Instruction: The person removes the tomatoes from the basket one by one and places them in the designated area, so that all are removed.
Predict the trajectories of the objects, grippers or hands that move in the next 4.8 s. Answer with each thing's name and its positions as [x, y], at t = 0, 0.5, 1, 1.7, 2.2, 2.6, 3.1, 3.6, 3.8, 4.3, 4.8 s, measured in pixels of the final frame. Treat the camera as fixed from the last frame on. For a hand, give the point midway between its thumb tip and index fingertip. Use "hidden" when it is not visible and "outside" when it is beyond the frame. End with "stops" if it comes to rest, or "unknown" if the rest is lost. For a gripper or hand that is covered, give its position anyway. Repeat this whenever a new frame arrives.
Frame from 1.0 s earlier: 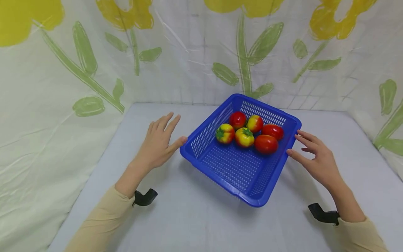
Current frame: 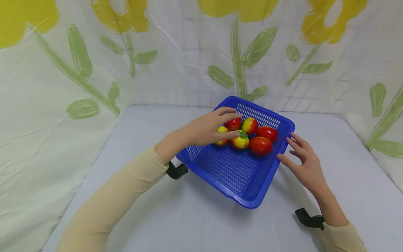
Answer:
red and yellow tomato: [261, 146] [261, 146] [261, 146] [261, 146] [262, 147] [262, 147] [262, 147] [264, 145] [265, 143] [266, 139] [264, 129]
left hand: [238, 126] [263, 133] [264, 136] [263, 141] [263, 144] [261, 146] [261, 146] [263, 144] [264, 142] [265, 139] [263, 127]

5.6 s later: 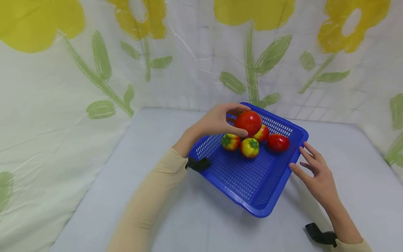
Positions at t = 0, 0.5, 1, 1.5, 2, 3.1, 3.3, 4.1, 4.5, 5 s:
red and yellow tomato: [248, 124] [197, 117] [165, 136] [163, 143] [167, 147] [165, 147] stops
left hand: [246, 122] [192, 117] [162, 133] [161, 142] [164, 142] [160, 144] [159, 144] [159, 144] [158, 142] [156, 138]

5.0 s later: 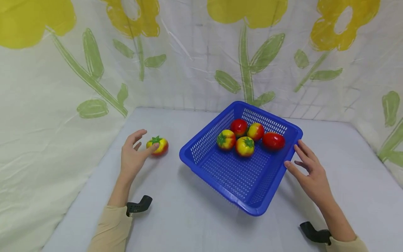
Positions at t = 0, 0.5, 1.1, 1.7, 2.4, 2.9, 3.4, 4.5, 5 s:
yellow and red tomato with green stem: [245, 146] [245, 146] [245, 146] [245, 146] [247, 150] [246, 153] [248, 157] [251, 155] [252, 153]
left hand: [150, 138] [194, 115] [255, 129] [256, 136] [255, 146] [252, 150] [253, 155] [254, 154] [256, 151]

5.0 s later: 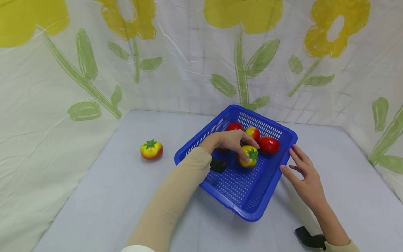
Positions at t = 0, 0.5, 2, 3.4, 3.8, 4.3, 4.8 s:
yellow and red tomato with green stem: [248, 157] [248, 155] [252, 147] [243, 131] [219, 129] [182, 137] [149, 141]
left hand: [252, 155] [252, 154] [256, 145] [245, 128] [219, 127] [179, 136] [144, 137]

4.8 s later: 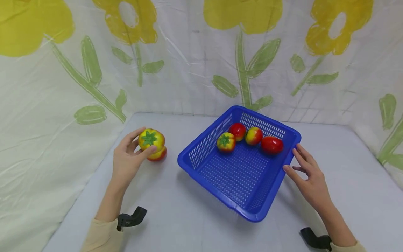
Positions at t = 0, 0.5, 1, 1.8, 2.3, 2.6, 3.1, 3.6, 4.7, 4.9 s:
yellow and red tomato with green stem: [152, 142] [130, 147] [132, 150] [132, 153] [133, 155] [134, 156] stops
left hand: [147, 138] [126, 144] [127, 146] [128, 149] [124, 148] [125, 150] stops

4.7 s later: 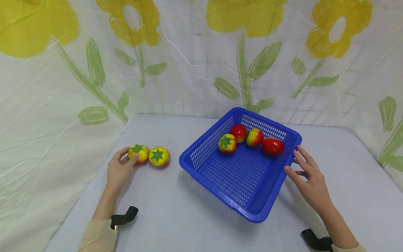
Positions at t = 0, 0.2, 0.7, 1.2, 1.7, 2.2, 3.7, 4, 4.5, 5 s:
left hand: [130, 151] [129, 151] [129, 151] [124, 148] [122, 142] [149, 138] [235, 130] [241, 133] [258, 136] [274, 140]

